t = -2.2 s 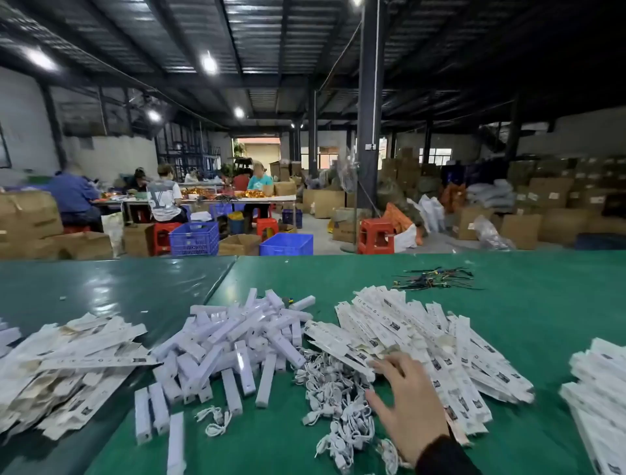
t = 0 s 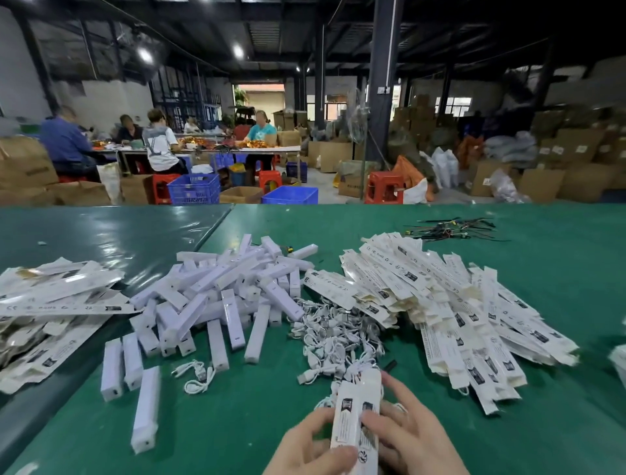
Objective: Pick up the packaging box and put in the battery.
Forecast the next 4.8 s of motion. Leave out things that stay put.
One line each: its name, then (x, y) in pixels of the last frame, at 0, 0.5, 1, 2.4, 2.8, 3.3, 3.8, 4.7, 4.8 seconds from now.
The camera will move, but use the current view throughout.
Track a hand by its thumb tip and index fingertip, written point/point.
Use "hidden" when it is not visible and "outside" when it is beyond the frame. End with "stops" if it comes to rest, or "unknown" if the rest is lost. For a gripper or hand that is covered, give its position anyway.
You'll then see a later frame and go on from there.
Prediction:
white printed packaging box: (356, 431) (364, 435) (365, 455) outside outside outside outside (251, 406) (271, 414)
white rectangular battery bar: (257, 331) (257, 331) (257, 331) (257, 331) (257, 331) (257, 331) (257, 331) (280, 342) (317, 344)
left hand: (358, 470)/(361, 416) (361, 433)/(350, 366) (372, 460)/(365, 396) (362, 462)/(350, 417) (363, 459)/(357, 415) (356, 454)/(353, 419) outside/(379, 388) (244, 377)/(262, 372) (273, 386)/(284, 380)
right hand: (349, 433)/(356, 377) (369, 416)/(360, 360) (359, 435)/(347, 406) (368, 421)/(355, 413) (370, 423)/(357, 417) (359, 425)/(356, 431) (378, 407)/(360, 394) (277, 355)/(280, 327) (309, 356)/(317, 314)

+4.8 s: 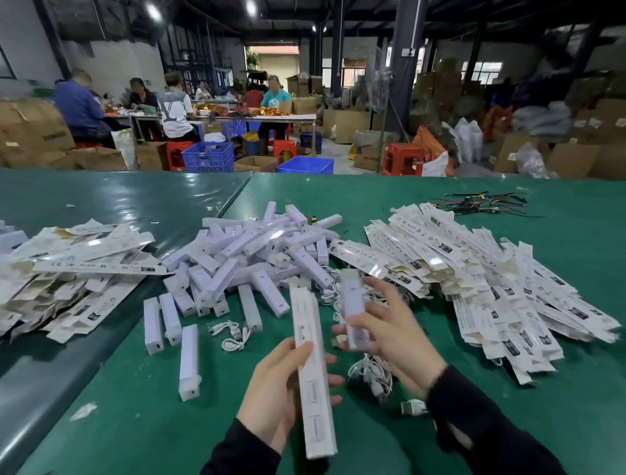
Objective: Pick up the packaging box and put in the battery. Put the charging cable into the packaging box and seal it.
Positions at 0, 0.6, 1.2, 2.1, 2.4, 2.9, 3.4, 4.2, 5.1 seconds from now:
white printed packaging box: (312, 372) (378, 416) (387, 432) (387, 443) (390, 444) (392, 446) (398, 444) (335, 426) (343, 426)
white rectangular battery bar: (353, 309) (472, 356) (481, 359) (439, 361) (434, 359) (428, 368) hidden hidden hidden
coiled white charging cable: hidden hidden hidden hidden hidden hidden hidden (409, 396) (386, 406)
left hand: (314, 347)/(322, 342) (407, 411)/(390, 390) outside/(407, 365) outside/(402, 388) outside/(398, 389) outside/(399, 393) outside/(403, 396) (371, 410)/(350, 358) (396, 416)/(361, 364)
right hand: (346, 321)/(354, 280) (467, 331)/(439, 321) (480, 326)/(444, 323) (427, 353)/(409, 362) (416, 368)/(399, 371) (406, 375)/(392, 359) (405, 365)/(383, 405) (398, 401)/(394, 372) (387, 398)/(358, 395)

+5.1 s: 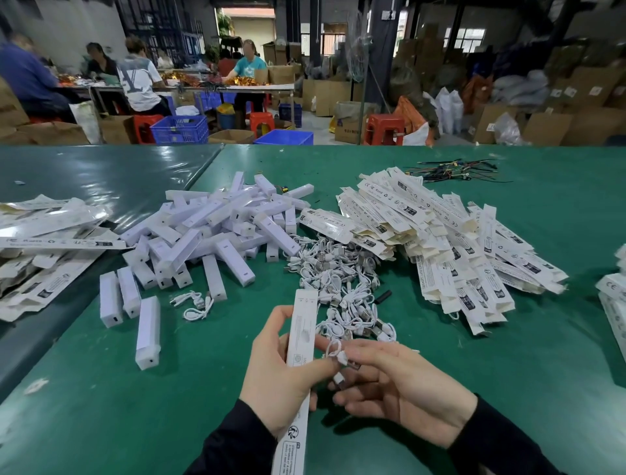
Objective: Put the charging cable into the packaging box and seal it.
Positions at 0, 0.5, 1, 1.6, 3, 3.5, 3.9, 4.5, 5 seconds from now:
white printed packaging box: (297, 382) (307, 386) (331, 400) (338, 407) (349, 398) (338, 399) (344, 395) (341, 413) (347, 417)
coiled white charging cable: (339, 360) (343, 363) (368, 321) hidden hidden hidden hidden hidden hidden
left hand: (347, 368)/(318, 324) (354, 387)/(333, 333) (367, 434)/(358, 349) (363, 453)/(365, 363) (372, 387)/(364, 326) (370, 388)/(356, 318) (361, 361)/(363, 299) (369, 378)/(365, 309) (379, 391)/(368, 350)
right hand: (338, 352)/(316, 353) (345, 358)/(341, 363) (378, 323)/(376, 311) (368, 381)/(361, 346) (366, 334)/(355, 323) (354, 340)/(345, 324) (356, 327)/(341, 308) (365, 342)/(339, 325) (370, 318)/(339, 331)

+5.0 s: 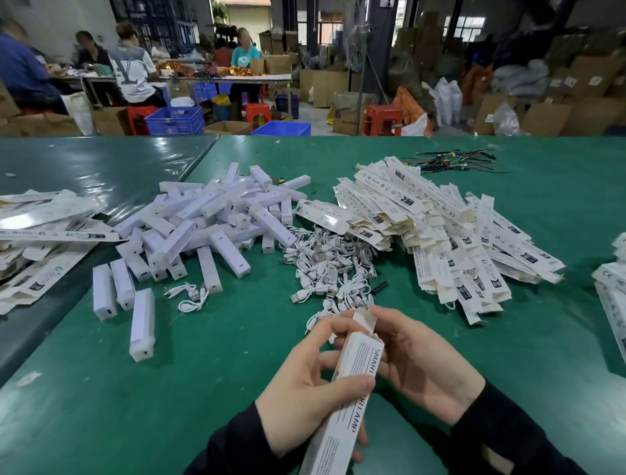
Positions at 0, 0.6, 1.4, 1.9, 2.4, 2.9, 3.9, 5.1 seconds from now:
white printed packaging box: (342, 406) (355, 406) (340, 397) (335, 405) (316, 412) (304, 418) (321, 415) (314, 417)
left hand: (375, 381)/(363, 340) (372, 368)/(361, 348) (358, 352)/(340, 340) (350, 348)/(341, 335) (350, 340)/(339, 320) (347, 337)/(342, 316) (353, 346)/(349, 336) (354, 343)/(341, 330)
right hand: (365, 308)/(335, 321) (355, 326)/(340, 331) (354, 329)/(338, 332) (355, 327)/(333, 327) (351, 327)/(331, 326) (349, 327)/(328, 325) (355, 337)/(348, 344) (348, 328)/(328, 337)

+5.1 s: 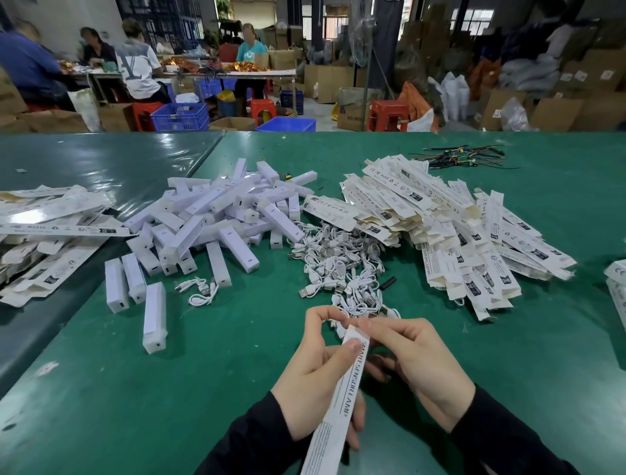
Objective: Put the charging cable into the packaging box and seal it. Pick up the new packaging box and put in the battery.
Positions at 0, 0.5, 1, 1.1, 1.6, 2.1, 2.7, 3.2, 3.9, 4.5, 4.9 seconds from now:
white printed packaging box: (337, 404) (301, 402) (439, 265) (499, 274) (594, 349) (579, 334) stops
white printed packaging box: hidden hidden hidden hidden hidden hidden (482, 208) (269, 302) (341, 361) (355, 368) (348, 366)
left hand: (365, 336)/(351, 324) (324, 315)/(362, 329) (338, 320)/(374, 340) (306, 305)/(334, 311) (302, 308)/(316, 309) (246, 293)/(249, 288) (273, 307)/(277, 305) (282, 304)/(290, 258) (355, 348)/(354, 328) (365, 344)/(348, 347) (347, 326)/(344, 282)
right hand: (359, 322)/(339, 330) (352, 392)/(315, 334) (451, 299)/(449, 281) (524, 309)/(523, 300) (563, 356)/outside (424, 276)/(428, 244) (518, 237)/(530, 215) (347, 332)/(340, 306) (351, 322)/(342, 299) (360, 314)/(362, 283) (362, 313)/(363, 276)

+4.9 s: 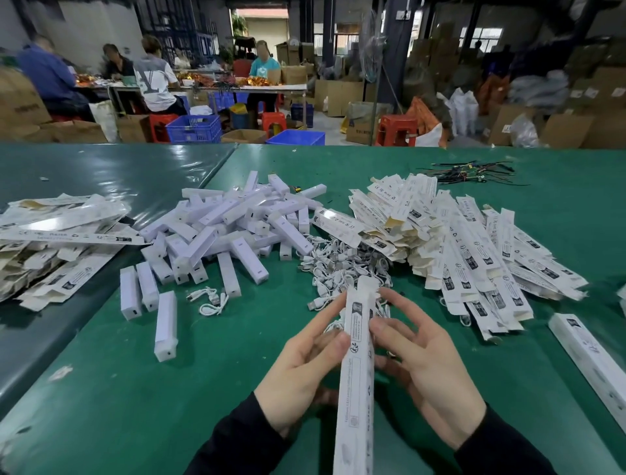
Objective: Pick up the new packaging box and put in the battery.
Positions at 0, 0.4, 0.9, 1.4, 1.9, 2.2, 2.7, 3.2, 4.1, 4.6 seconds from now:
white printed packaging box: (356, 382) (368, 381) (364, 380) (374, 389) (377, 398) (382, 397) (386, 400) (383, 411) (354, 407) (328, 409)
left hand: (356, 341)/(353, 297) (363, 355)/(350, 295) (366, 350)/(343, 286) (366, 355)/(357, 296) (369, 354)/(370, 316) (374, 355)/(377, 317) (376, 361)/(374, 331) (383, 372)/(385, 343) (367, 359)/(353, 324) (354, 345)/(354, 316)
right hand: (370, 329)/(372, 292) (366, 327)/(359, 303) (369, 321)/(364, 285) (366, 328)/(354, 305) (362, 337)/(340, 316) (359, 328)/(336, 328) (366, 326)/(339, 334) (374, 316)/(350, 318) (373, 324)/(359, 322) (376, 327)/(360, 322)

